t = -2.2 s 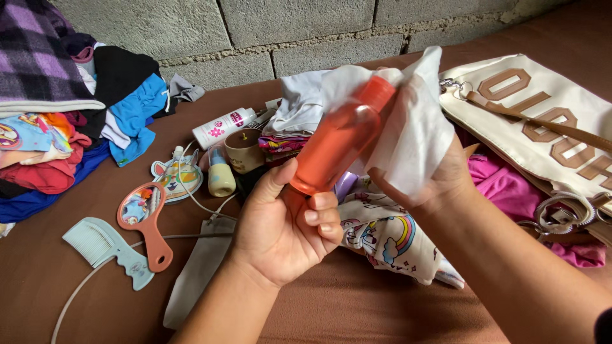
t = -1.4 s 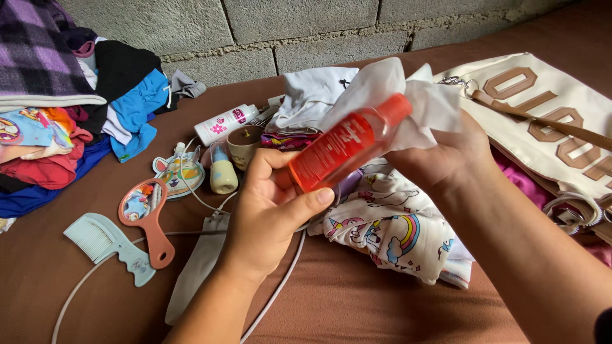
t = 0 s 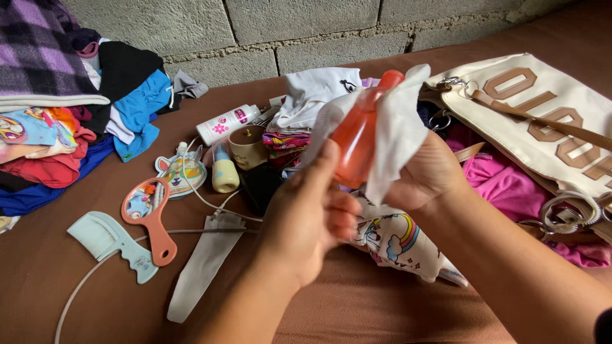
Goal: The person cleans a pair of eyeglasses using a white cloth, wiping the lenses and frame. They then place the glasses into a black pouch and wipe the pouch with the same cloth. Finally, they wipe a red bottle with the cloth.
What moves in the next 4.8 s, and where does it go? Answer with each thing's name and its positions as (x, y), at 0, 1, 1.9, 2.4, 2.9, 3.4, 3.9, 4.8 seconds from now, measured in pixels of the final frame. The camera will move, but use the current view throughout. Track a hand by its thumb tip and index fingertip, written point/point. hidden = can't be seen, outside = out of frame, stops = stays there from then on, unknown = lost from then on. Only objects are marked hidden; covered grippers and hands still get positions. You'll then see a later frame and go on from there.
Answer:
red plastic bottle: (363, 132) (345, 134) (294, 124) (334, 143) (325, 123) (323, 125) (306, 124) (341, 155)
white wiping cloth: (397, 129) (378, 158) (348, 158) (375, 151) (371, 158) (371, 161) (353, 151) (368, 143)
left hand: (337, 153)/(342, 180) (316, 169)/(344, 189) (261, 104)/(277, 100) (356, 153)/(328, 129) (340, 129)/(310, 115) (316, 120)/(299, 113) (292, 114)/(293, 107) (348, 142)/(334, 136)
right hand: (392, 99)/(370, 98) (375, 130)/(346, 142) (347, 154)/(328, 145) (361, 148)/(353, 137) (369, 142)/(362, 138) (380, 131)/(372, 135) (350, 165)/(348, 114) (359, 145)/(342, 145)

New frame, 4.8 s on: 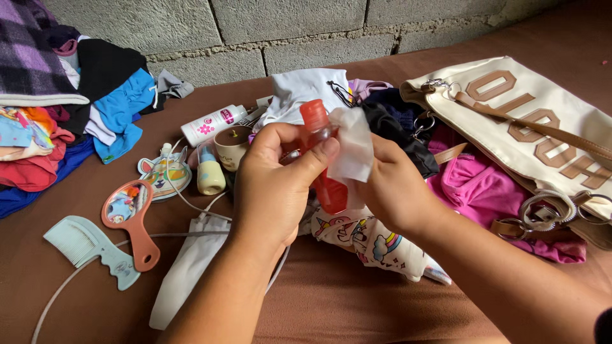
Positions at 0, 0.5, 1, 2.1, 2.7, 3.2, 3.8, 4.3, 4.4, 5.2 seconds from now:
red plastic bottle: (323, 158) (297, 131) (290, 138) (301, 116) (296, 144) (297, 140) (256, 128) (268, 140) (268, 132) (263, 109)
white wiping cloth: (351, 145) (322, 157) (376, 123) (301, 144) (316, 137) (318, 151) (328, 141) (292, 142) (294, 139) (280, 128)
left hand: (330, 144)/(317, 139) (312, 130)/(313, 131) (263, 110)/(282, 106) (242, 93)/(297, 97) (267, 114)/(286, 121) (262, 117)/(284, 130) (213, 113)/(255, 103) (230, 127)/(277, 113) (225, 122)/(272, 111) (265, 111)/(318, 90)
right hand: (341, 148)/(325, 148) (315, 180)/(322, 160) (381, 103)/(367, 101) (307, 174)/(290, 123) (323, 154)/(304, 122) (314, 168)/(289, 157) (345, 140)/(329, 129) (320, 168)/(293, 128) (323, 162)/(297, 123) (302, 157)/(281, 131)

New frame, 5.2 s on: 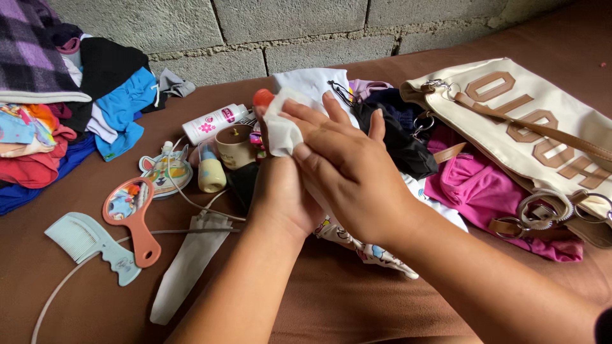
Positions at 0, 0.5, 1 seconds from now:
red plastic bottle: (265, 105) (289, 132) (336, 165)
white wiping cloth: (282, 124) (311, 143) (348, 118)
left hand: (267, 107)/(320, 87) (259, 121)/(320, 112) (304, 126)/(341, 134)
right hand: (304, 153)/(283, 127) (316, 150)/(319, 112) (351, 102)/(337, 117)

